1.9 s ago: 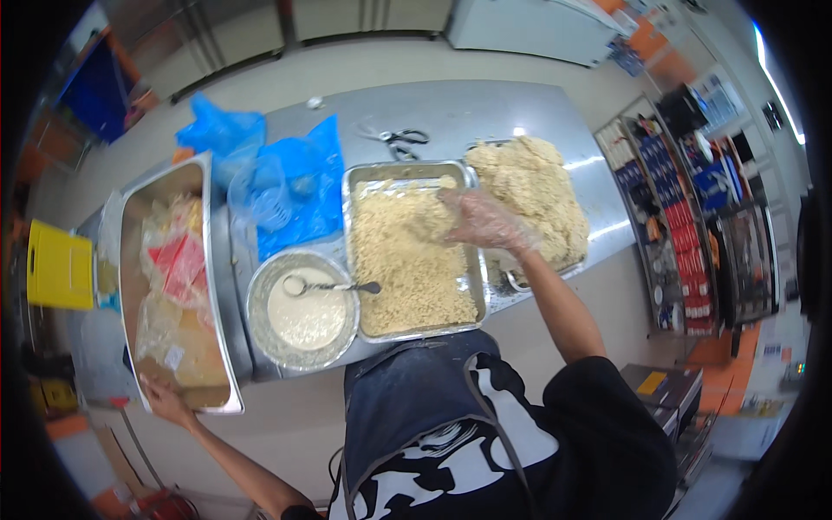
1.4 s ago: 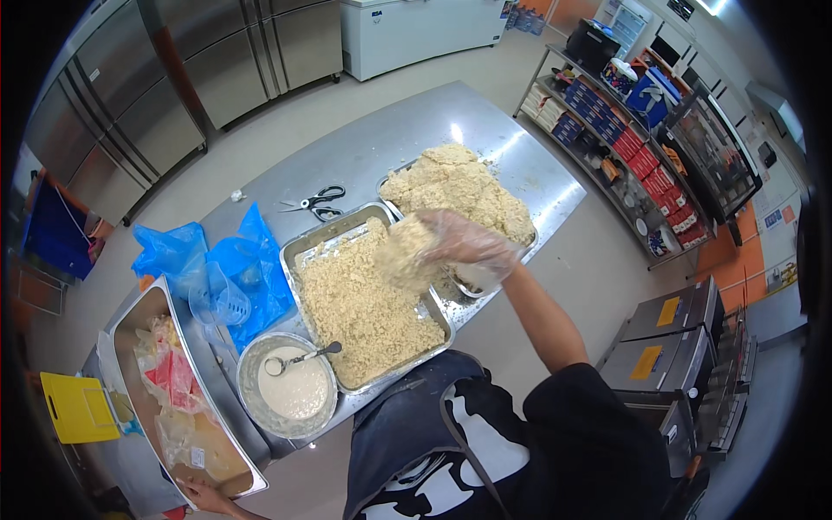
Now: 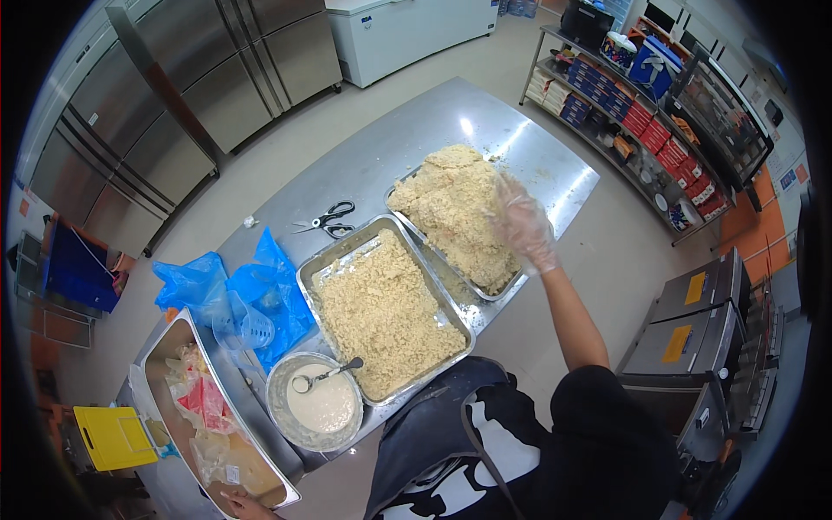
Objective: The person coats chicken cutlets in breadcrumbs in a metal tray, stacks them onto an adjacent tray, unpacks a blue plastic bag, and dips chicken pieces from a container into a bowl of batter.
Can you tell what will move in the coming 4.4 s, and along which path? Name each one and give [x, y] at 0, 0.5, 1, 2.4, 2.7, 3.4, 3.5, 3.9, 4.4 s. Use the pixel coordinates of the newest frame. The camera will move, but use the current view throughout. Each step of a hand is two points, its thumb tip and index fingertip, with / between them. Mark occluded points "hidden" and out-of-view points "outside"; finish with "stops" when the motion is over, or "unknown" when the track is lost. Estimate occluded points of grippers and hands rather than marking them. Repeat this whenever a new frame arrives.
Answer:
left hand: [221, 492]/[230, 492] [223, 495]/[238, 497] [224, 490]/[236, 491] [227, 489]/[241, 490] [226, 491]/[239, 491] [227, 492]/[240, 492] [228, 493]/[242, 493] [164, 459]/[162, 457] [178, 297]/[164, 308]
right hand: [483, 210]/[499, 173] [467, 207]/[480, 168] [464, 203]/[470, 161] [229, 304]/[221, 294] [361, 273]/[357, 267] [348, 305]/[338, 272] [344, 328]/[325, 293] [383, 317]/[372, 296] [427, 316]/[420, 309]

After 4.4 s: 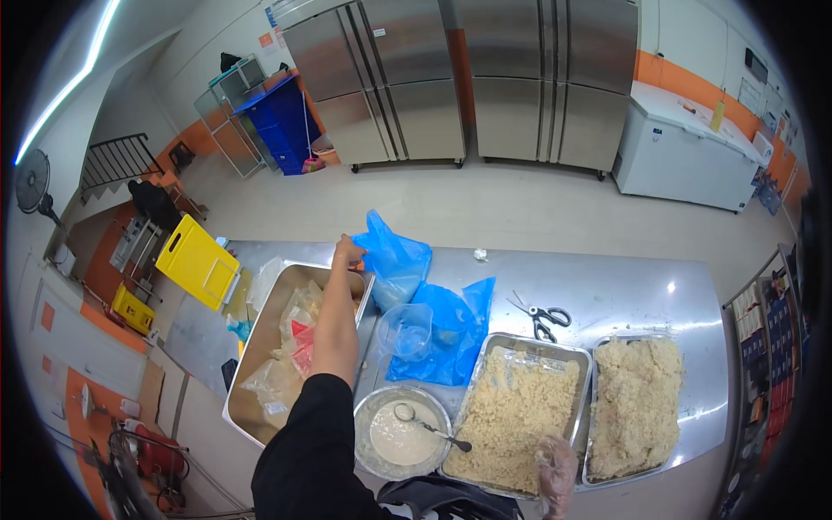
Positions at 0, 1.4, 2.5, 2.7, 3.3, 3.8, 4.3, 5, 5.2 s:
blue plastic bag of breadcrumbs: [394, 263] [494, 371] [509, 433] [508, 440] [524, 460] [616, 439] [635, 407] [641, 368] [639, 360]
left hand: [368, 242]/[347, 236] [425, 361]/[422, 336] [487, 442]/[509, 395] [482, 454]/[486, 412] [481, 428]/[488, 421] [520, 448]/[532, 442] [532, 433]/[543, 417] [536, 399]/[545, 383] [538, 395]/[546, 381]
right hand: [541, 453]/[542, 444] [521, 420]/[511, 394] [553, 459]/[542, 444] [560, 462]/[547, 448] [575, 486]/[575, 463] [638, 440]/[658, 396] [643, 397]/[658, 345] [652, 341]/[667, 291] [662, 329]/[663, 278]

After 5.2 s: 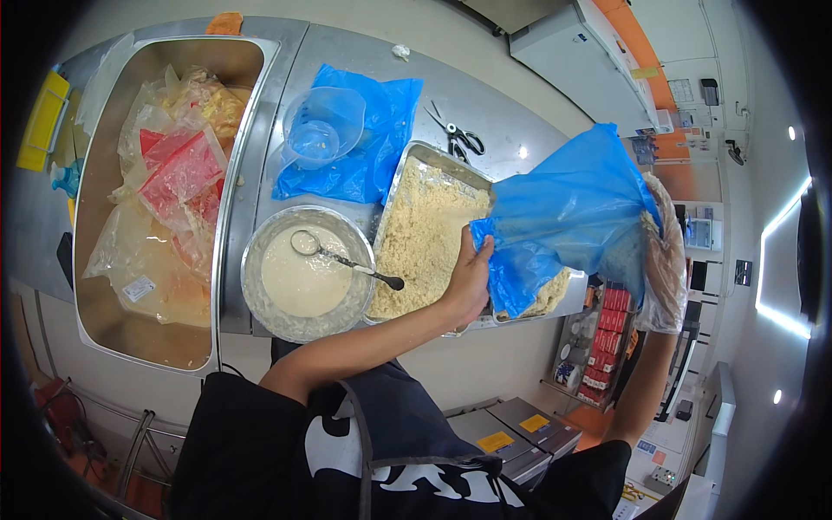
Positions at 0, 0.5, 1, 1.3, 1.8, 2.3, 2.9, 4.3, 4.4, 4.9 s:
blue plastic bag of breadcrumbs: [569, 221] [548, 236] [548, 232] [554, 234] [571, 231] [580, 239] [562, 228] [598, 267] [600, 279] [571, 305]
left hand: [492, 232]/[492, 216] [478, 240]/[481, 225] [482, 233]/[482, 220] [479, 233]/[482, 224] [488, 232]/[493, 233] [500, 248]/[510, 253] [485, 199]/[490, 195] [555, 173]/[547, 184] [560, 182]/[549, 193] [553, 227]/[542, 228]
right hand: [644, 218]/[653, 180] [616, 221]/[615, 195] [607, 252]/[610, 210] [625, 244]/[629, 202] [649, 235]/[658, 191] [660, 230]/[660, 204] [649, 245]/[644, 237] [651, 344]/[647, 336] [652, 357]/[647, 348] [613, 389]/[607, 385]

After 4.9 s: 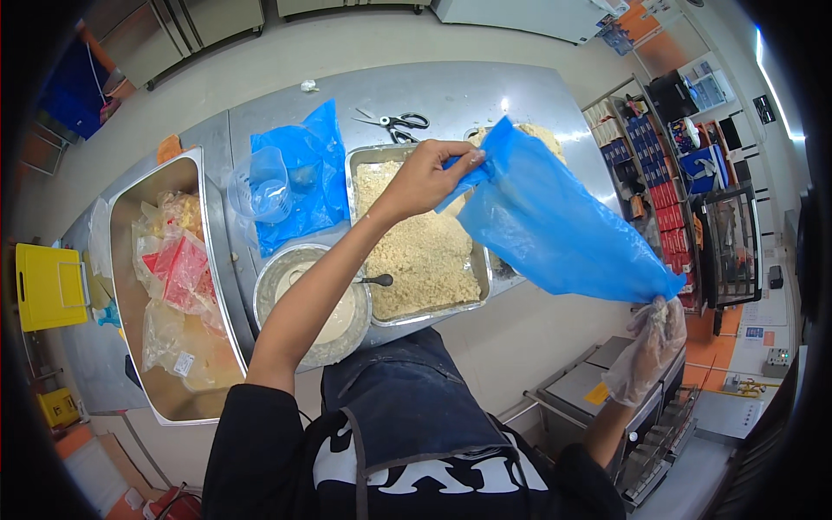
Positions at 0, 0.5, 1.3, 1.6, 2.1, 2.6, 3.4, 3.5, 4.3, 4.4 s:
blue plastic bag of breadcrumbs: [553, 224] [549, 237] [543, 258] [528, 275] [506, 283] [483, 282] [339, 232] [329, 204] [339, 164] [324, 160]
left hand: [484, 155]/[484, 163] [494, 168]/[492, 174] [445, 224]/[449, 233] [422, 245]/[429, 255] [405, 250]/[417, 259] [373, 245]/[391, 247] [304, 201]/[278, 165] [302, 182]/[271, 146] [246, 202]/[241, 209] [229, 208]/[224, 214]
right hand: [655, 298]/[647, 294] [621, 329]/[615, 324] [664, 314]/[665, 298] [651, 314]/[653, 296] [632, 307]/[635, 288] [612, 307]/[611, 291] [429, 339]/[417, 306] [408, 278]/[410, 218] [339, 160]/[349, 144] [323, 165]/[329, 150]

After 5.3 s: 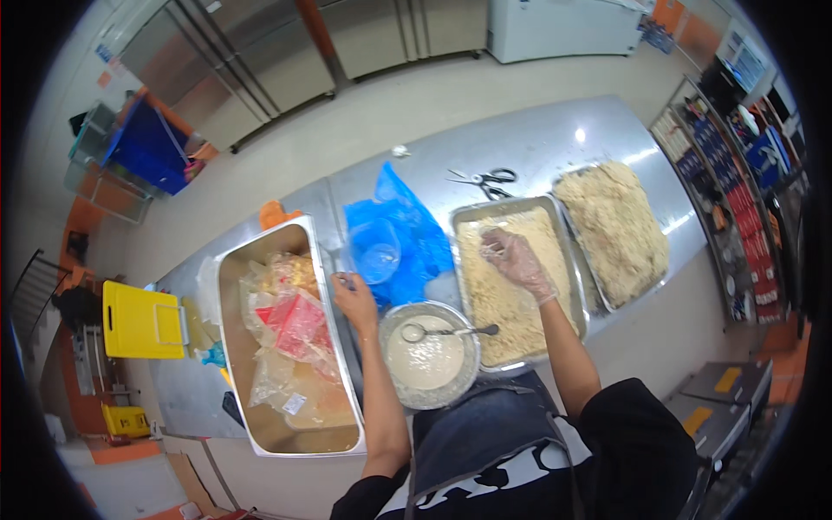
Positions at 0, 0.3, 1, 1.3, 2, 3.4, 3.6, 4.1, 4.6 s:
left hand: [350, 270]/[346, 273] [356, 268]/[342, 273] [329, 395]/[315, 386] [309, 388]/[300, 382] [313, 386]/[310, 380] stops
right hand: [480, 255]/[482, 235] [512, 297]/[518, 243] [517, 318]/[513, 271] [517, 329]/[514, 292] [533, 332]/[539, 288] [501, 314]/[496, 263] [510, 323]/[504, 282] [521, 343]/[533, 295] [534, 282]/[538, 257]

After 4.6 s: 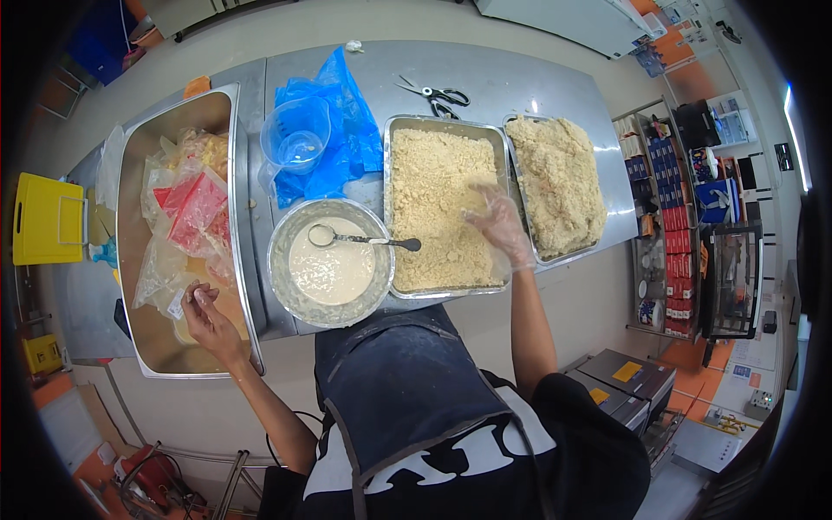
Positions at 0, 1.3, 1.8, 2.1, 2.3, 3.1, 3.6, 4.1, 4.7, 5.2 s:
clear plastic bag of raw chicken: [202, 152] [202, 152] [202, 152] [202, 152] [215, 150] [211, 154] [181, 157] [202, 210] [214, 274] [215, 291]
left hand: [196, 289]/[198, 278] [203, 283]/[204, 275] [200, 279]/[197, 274] [178, 148]/[167, 139] [175, 138]/[170, 135] [162, 145]/[160, 144] [138, 129]/[140, 136] [167, 199]/[171, 198] [182, 287]/[185, 279] [180, 310]/[182, 303]
right hand: [465, 207]/[474, 182] [420, 219]/[434, 185] [464, 205]/[476, 175] [459, 167]/[464, 140] [455, 179]/[457, 153] [496, 232]/[497, 213] [466, 191]/[467, 168] [236, 191]/[217, 180] [228, 256]/[221, 238] [229, 269]/[221, 250]

